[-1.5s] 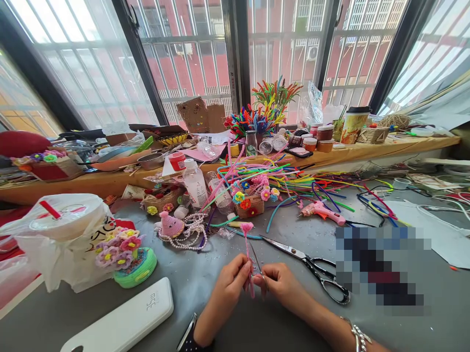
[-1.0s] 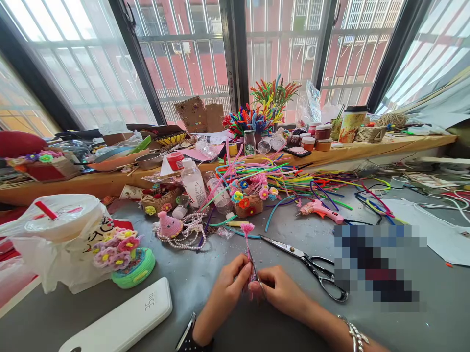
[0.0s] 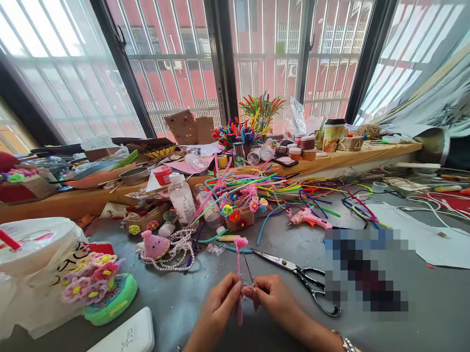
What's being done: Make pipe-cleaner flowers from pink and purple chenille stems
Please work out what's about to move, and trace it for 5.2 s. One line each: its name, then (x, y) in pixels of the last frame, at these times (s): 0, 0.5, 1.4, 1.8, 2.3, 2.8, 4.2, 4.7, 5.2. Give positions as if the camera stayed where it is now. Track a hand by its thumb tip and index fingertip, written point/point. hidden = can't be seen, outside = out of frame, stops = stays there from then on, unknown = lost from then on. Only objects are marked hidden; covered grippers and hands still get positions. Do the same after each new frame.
small metal scissors: (250, 274) (246, 282) (245, 283) (246, 282) (246, 280) (248, 279) (246, 289) (246, 289) (246, 285)
right hand: (241, 288)/(254, 312) (241, 299)/(253, 319) (240, 301)/(247, 321) (240, 296)/(253, 316) (240, 299)/(251, 319) (242, 292)/(253, 317) (238, 306)/(250, 325) (239, 307)/(244, 323) (238, 301)/(255, 319)

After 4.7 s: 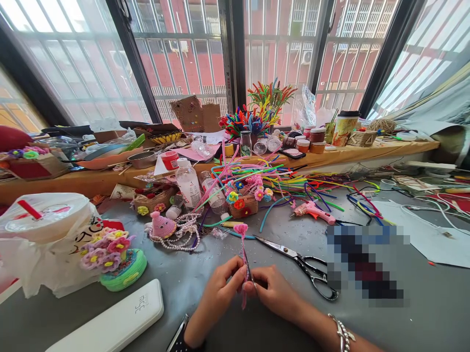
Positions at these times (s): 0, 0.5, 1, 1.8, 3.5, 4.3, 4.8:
pink pipe-cleaner flower with stem: (243, 252) (242, 250) (232, 241) (224, 266) (239, 269) stops
small metal scissors: (249, 270) (249, 266) (252, 256) (256, 252) (262, 250) (251, 274) (251, 271)
left hand: (247, 267)/(243, 283) (247, 266)/(244, 280) (240, 255)/(239, 262) (240, 262)/(247, 259) (248, 266)/(240, 274) (250, 268)/(238, 279) (247, 265)/(240, 276)
right hand: (242, 284)/(245, 299) (241, 279)/(256, 296) (250, 268)/(253, 293) (250, 261)/(254, 282) (255, 258)/(252, 275) (247, 287)/(244, 300) (248, 286)/(242, 297)

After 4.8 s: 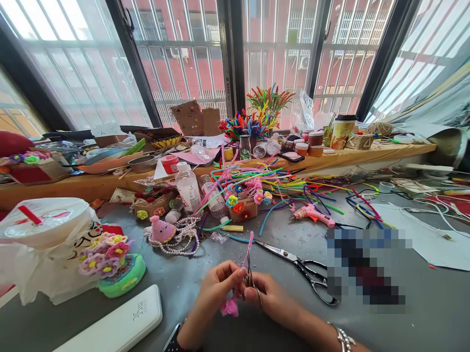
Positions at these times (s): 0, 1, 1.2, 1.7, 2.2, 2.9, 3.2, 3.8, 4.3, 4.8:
pink pipe-cleaner flower with stem: (239, 278) (239, 280) (239, 281) (241, 282) (239, 280) (242, 281) (242, 281) (242, 283) (243, 289) (243, 289)
right hand: (247, 292)/(242, 303) (250, 290)/(248, 304) (247, 291)/(249, 304) (243, 293)/(253, 301) (245, 293)/(250, 308) (243, 293)/(257, 304) (244, 291)/(253, 306) (247, 287)/(253, 306) (249, 282)/(253, 304) (249, 280)/(250, 302)

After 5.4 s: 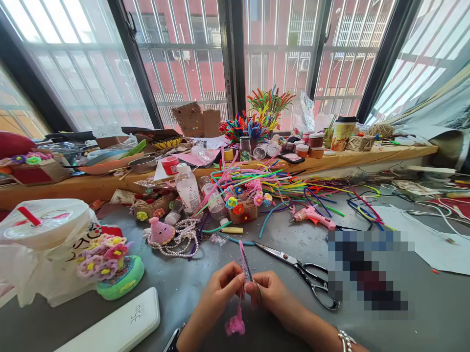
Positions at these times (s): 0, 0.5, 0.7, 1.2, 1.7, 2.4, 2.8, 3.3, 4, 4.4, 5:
pink pipe-cleaner flower with stem: (242, 293) (240, 295) (240, 300) (241, 304) (241, 305) (240, 300) (243, 305) (243, 295) (241, 299) (243, 299) (240, 303)
small metal scissors: (250, 274) (251, 269) (253, 271) (253, 274) (253, 274) (254, 271) (257, 272) (257, 268) (251, 277) (250, 280) (251, 280)
left hand: (247, 273)/(242, 286) (246, 274)/(241, 287) (249, 278)/(243, 291) (249, 282)/(244, 294) (250, 282)/(245, 294) (249, 278)/(244, 291) (251, 283)/(246, 296) (248, 275)/(252, 291) (247, 276)/(249, 297) (247, 274)/(247, 293) (248, 276)/(244, 300)
right hand: (247, 283)/(252, 305) (251, 278)/(257, 304) (255, 278)/(259, 309) (257, 276)/(257, 306) (257, 278)/(257, 304) (252, 279)/(257, 300) (254, 274)/(259, 297) (257, 272)/(255, 299) (253, 289)/(246, 313) (244, 292)/(254, 306) (251, 295)/(247, 313)

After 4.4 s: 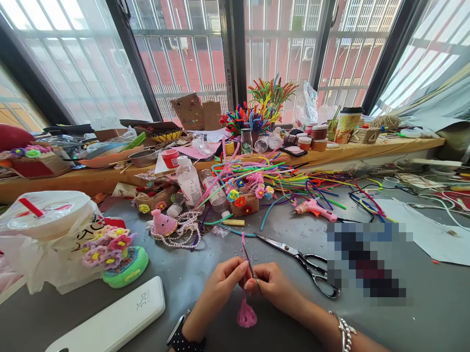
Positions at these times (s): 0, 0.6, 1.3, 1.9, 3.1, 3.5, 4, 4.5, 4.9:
small metal scissors: (252, 270) (252, 270) (253, 269) (254, 266) (254, 263) (254, 262) stops
left hand: (249, 264)/(249, 282) (250, 266)/(246, 289) (251, 268)/(251, 288) (253, 267)/(253, 287) (250, 264)/(247, 277) (249, 265)/(247, 279) (250, 266)/(248, 279) (250, 264)/(241, 275) (254, 269)/(242, 278)
right hand: (246, 281)/(256, 294) (253, 284)/(249, 300) (247, 279)/(249, 296) (251, 278)/(250, 294) (249, 273)/(253, 291) (249, 273)/(253, 290) (251, 267)/(257, 288) (256, 271)/(252, 291) (255, 267)/(255, 287)

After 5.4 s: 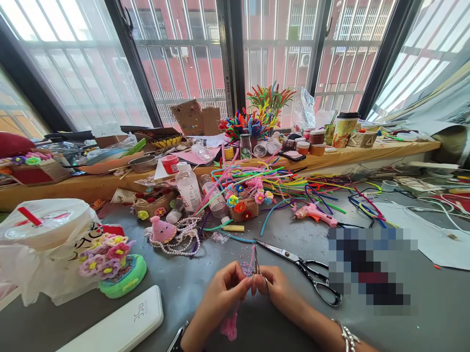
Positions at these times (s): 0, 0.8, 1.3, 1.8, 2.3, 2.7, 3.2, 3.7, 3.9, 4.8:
pink pipe-cleaner flower with stem: (241, 295) (241, 291) (243, 294) (240, 297) (241, 302) (242, 303) stops
left hand: (254, 277)/(243, 287) (253, 274)/(242, 284) (255, 276)/(244, 286) (250, 270)/(245, 284) (252, 273)/(245, 289) (252, 274)/(245, 289) (252, 276)/(250, 294) stops
right hand: (257, 277)/(256, 297) (260, 278)/(253, 298) (255, 268)/(262, 289) (259, 275)/(255, 295) (253, 281)/(252, 298) (251, 281)/(254, 297) (250, 283)/(254, 299) (255, 281)/(251, 299) (255, 281)/(248, 299) (250, 276)/(262, 291)

